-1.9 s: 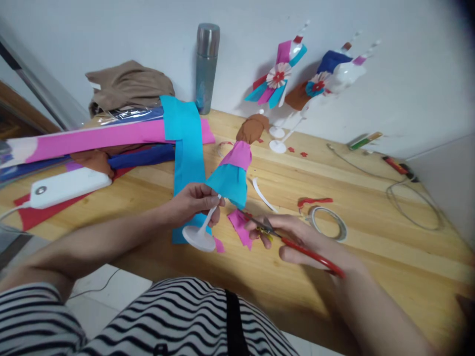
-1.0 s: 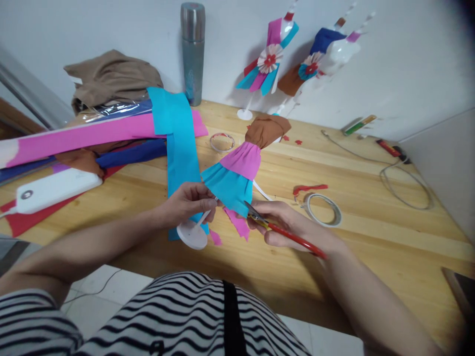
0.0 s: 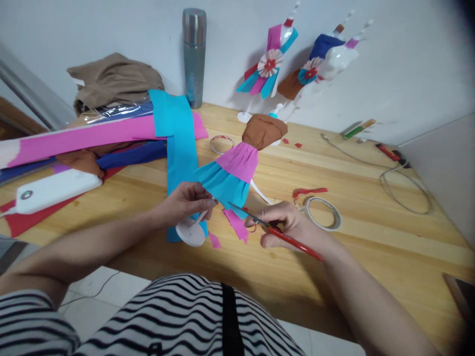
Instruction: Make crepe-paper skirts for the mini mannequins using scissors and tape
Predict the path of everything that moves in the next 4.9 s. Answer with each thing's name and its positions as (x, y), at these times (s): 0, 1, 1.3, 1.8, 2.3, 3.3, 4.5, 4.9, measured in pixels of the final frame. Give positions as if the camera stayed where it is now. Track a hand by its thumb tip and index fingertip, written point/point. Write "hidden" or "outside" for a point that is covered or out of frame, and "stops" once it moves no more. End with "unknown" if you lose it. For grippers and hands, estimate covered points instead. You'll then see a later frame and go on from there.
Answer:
left hand: (220, 204)/(209, 210) (222, 207)/(212, 215) (224, 209)/(212, 218) (225, 212)/(211, 220) (221, 210)/(208, 216) (222, 208)/(209, 214) (225, 214)/(211, 222) (225, 215)/(213, 221)
right hand: (260, 247)/(246, 233) (261, 244)/(248, 234) (260, 245)/(244, 235) (258, 249)/(237, 232) (259, 246)/(252, 241) (261, 246)/(255, 237) (262, 249)/(252, 240) (260, 248)/(261, 240)

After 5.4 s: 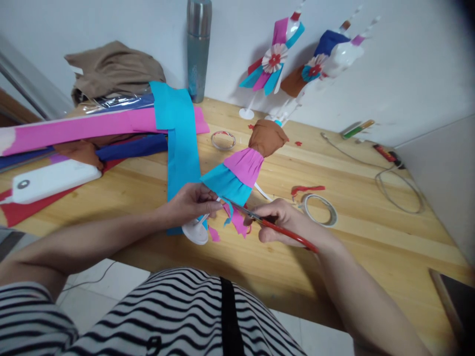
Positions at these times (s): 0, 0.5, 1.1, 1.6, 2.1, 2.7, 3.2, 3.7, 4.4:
red-handled scissors: (268, 223) (268, 225) (264, 226) (265, 225) (269, 229) (266, 228) (265, 227) (266, 229) (269, 233)
left hand: (226, 207)/(216, 215) (227, 210)/(218, 214) (230, 215)/(220, 218) (227, 213)/(219, 218) (227, 212)/(219, 219) (231, 215)/(219, 220) stops
right hand: (255, 240)/(253, 234) (262, 240)/(246, 232) (254, 239)/(238, 229) (256, 240)/(247, 234) (257, 244)/(251, 235) (255, 241)/(240, 232) (246, 241)/(240, 231) (253, 248)/(247, 238) (257, 251)/(242, 233)

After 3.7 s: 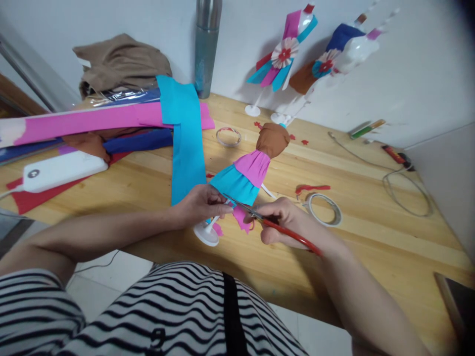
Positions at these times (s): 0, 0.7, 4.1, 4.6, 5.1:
mini mannequin in brown, pink and turquoise paper dress: (247, 176) (249, 174) (235, 165) (235, 164) (224, 154)
red-handled scissors: (272, 223) (275, 227) hidden hidden (282, 217)
left hand: (234, 210)/(222, 218) (236, 210)/(221, 213) (226, 185)/(228, 199) (226, 190)/(231, 203) (220, 184)/(225, 197)

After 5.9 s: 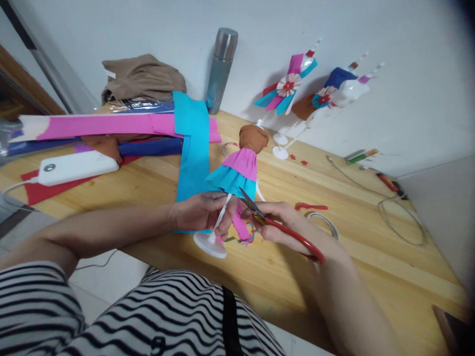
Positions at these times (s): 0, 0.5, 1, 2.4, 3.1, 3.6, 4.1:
mini mannequin in brown, pink and turquoise paper dress: (237, 173) (241, 176) (243, 179) (248, 185) stops
red-handled scissors: (276, 224) (277, 227) (280, 229) (281, 233) (284, 235) (286, 241) (281, 249)
left hand: (231, 198)/(231, 214) (233, 201)/(233, 218) (232, 201)/(232, 219) (235, 209)/(236, 227) (237, 211)/(236, 229) (236, 213)/(235, 231) (237, 215)/(232, 233)
right hand: (261, 235)/(250, 230) (260, 238)/(247, 230) (263, 241)/(260, 238) (268, 246)/(264, 244) (274, 254)/(259, 245) (265, 258)/(263, 249) (264, 269)/(254, 245)

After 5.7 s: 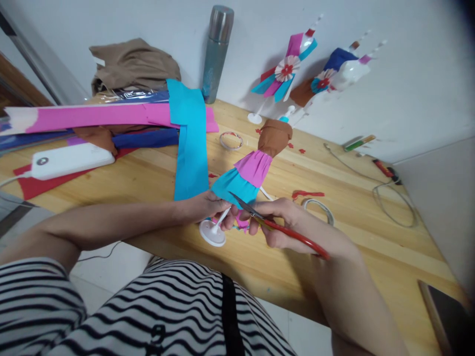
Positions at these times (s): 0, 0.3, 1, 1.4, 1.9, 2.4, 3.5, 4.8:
red-handled scissors: hidden (280, 228) (282, 231) (283, 232) (290, 236) (288, 233) (286, 233) (294, 233)

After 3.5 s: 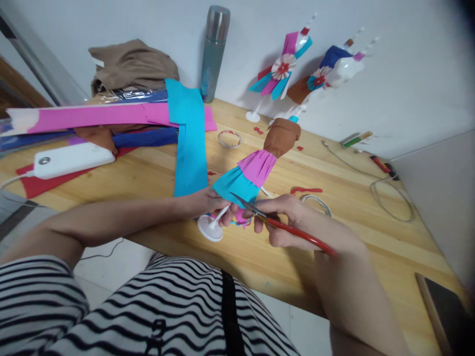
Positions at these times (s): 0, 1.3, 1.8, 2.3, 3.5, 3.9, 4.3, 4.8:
mini mannequin in brown, pink and turquoise paper dress: (252, 175) (252, 174) (249, 171) hidden (255, 169) (256, 168) (254, 166) (252, 164)
red-handled scissors: (282, 225) (290, 225) (289, 239) (293, 231) stops
right hand: (258, 240)/(253, 229) (266, 246)/(262, 234) (263, 261)/(243, 219) (266, 248)/(257, 230) (273, 249)/(260, 230) (272, 250)/(264, 233) (269, 246)/(270, 234) (269, 245)/(275, 236)

